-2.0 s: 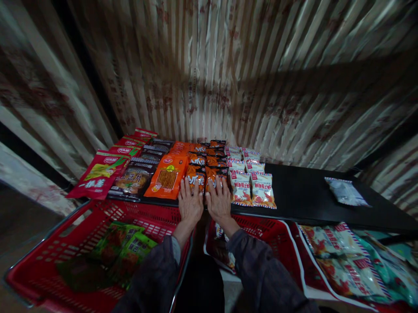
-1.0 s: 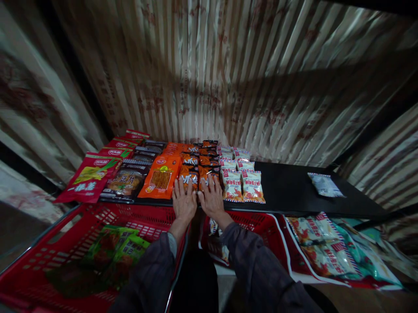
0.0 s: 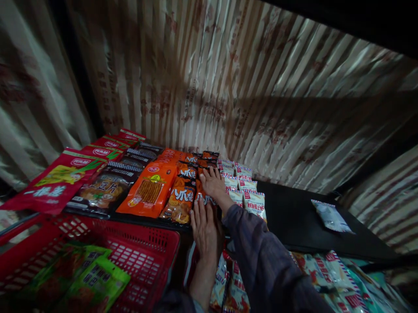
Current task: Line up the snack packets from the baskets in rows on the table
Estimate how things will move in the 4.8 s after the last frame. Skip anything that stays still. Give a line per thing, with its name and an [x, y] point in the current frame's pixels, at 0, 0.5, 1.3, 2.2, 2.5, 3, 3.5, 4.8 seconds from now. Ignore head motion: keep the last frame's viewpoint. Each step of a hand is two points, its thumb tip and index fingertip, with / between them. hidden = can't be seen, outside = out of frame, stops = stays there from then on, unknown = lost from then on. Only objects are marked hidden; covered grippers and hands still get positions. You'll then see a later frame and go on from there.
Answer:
left hand: [211, 219]/[208, 202] [211, 220]/[209, 202] [212, 221]/[210, 202] [213, 221]/[210, 202] [213, 221]/[210, 203] [213, 221]/[210, 203] [213, 222]/[210, 202] [200, 220]/[195, 206]
right hand: [201, 176]/[204, 170] [211, 168]/[209, 166] [209, 177]/[206, 176] [215, 183]/[212, 183] [214, 182]/[213, 183] [219, 183]/[217, 183] [216, 180]/[213, 178] [189, 176]/[189, 179]

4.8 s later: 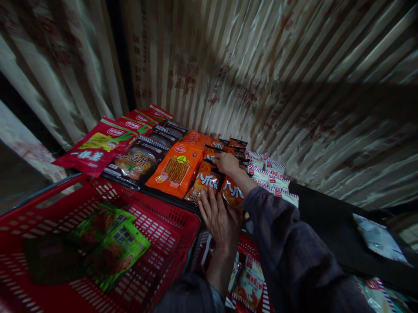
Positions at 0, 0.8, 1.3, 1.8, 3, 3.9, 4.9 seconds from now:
white and orange snack packet with striped edges: [251, 283] [251, 283] [251, 283] [251, 283] [259, 281] [252, 264] [303, 281]
left hand: [225, 208]/[220, 192] [224, 208]/[220, 193] [227, 209]/[226, 194] [250, 272]/[257, 255] unknown
right hand: [215, 160]/[214, 163] [213, 159]/[211, 158] [241, 202]/[235, 192] [264, 305]/[257, 287] outside/[264, 301] outside/[283, 284] outside/[342, 299]

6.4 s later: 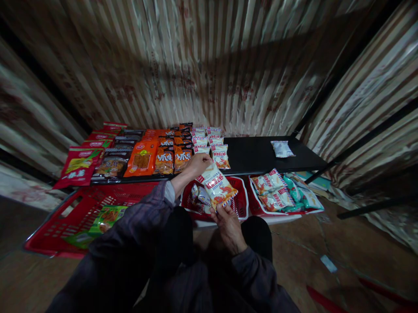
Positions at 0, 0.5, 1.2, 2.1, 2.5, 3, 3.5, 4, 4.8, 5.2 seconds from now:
left hand: [210, 163]/[211, 165] [212, 168]/[207, 171] [203, 164]/[200, 167] [200, 165]/[198, 169] [199, 165]/[196, 169] [198, 166]/[200, 164] [205, 167]/[203, 167] [202, 165]/[199, 169] [201, 166]/[201, 167] [198, 162]/[200, 164]
right hand: [217, 205]/[218, 205] [219, 202]/[221, 200] [212, 202]/[216, 203] [221, 199]/[220, 199] [222, 198]/[222, 202] [225, 194]/[226, 198] [224, 198]/[224, 200] [225, 197]/[227, 201] [228, 198]/[228, 199] [223, 203]/[218, 199]

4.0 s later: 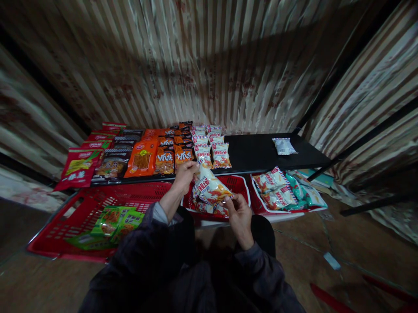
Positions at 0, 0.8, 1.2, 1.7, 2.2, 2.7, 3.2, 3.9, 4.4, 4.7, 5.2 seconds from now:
white and orange snack packet with striped edges: [210, 186] [213, 178] [217, 181] [214, 185] [210, 185] [210, 182] [210, 184] [206, 192] [206, 192] [209, 193] [210, 193]
right hand: [227, 197]/[229, 201] [230, 198]/[230, 199] [225, 203]/[220, 200] [219, 208]/[212, 206] [222, 209]/[221, 202] [219, 199]/[225, 199] [218, 199]/[222, 195] [220, 200]/[219, 198] [227, 197]/[224, 201] [232, 196]/[229, 203] [234, 197]/[229, 203]

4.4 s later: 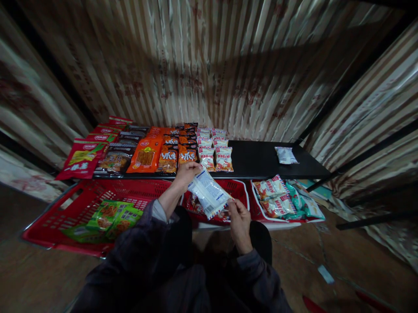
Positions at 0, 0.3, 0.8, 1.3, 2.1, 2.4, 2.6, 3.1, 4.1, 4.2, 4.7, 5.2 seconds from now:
white and orange snack packet with striped edges: [209, 193] [211, 194] [212, 195] [211, 195] [212, 193] [221, 183] [222, 183] [218, 186] [213, 193] [213, 192] [219, 191] [217, 195]
left hand: [206, 168]/[202, 170] [207, 171]/[204, 173] [209, 172]/[204, 172] [208, 173]/[204, 174] [202, 176]/[202, 174] [202, 176]/[201, 172] [206, 174]/[203, 172] [206, 170]/[202, 173] [210, 173]/[207, 174] [209, 172]/[206, 174] [211, 173]/[208, 173] [218, 185]/[213, 184]
right hand: [229, 199]/[225, 204] [234, 199]/[230, 206] [236, 200]/[230, 206] [234, 201]/[237, 197] [230, 206]/[227, 201] [230, 203]/[227, 208] [230, 202]/[227, 208] [225, 202]/[225, 214] [230, 202]/[228, 208] [230, 201]/[229, 209] [234, 202]/[232, 206] [230, 206]/[229, 209]

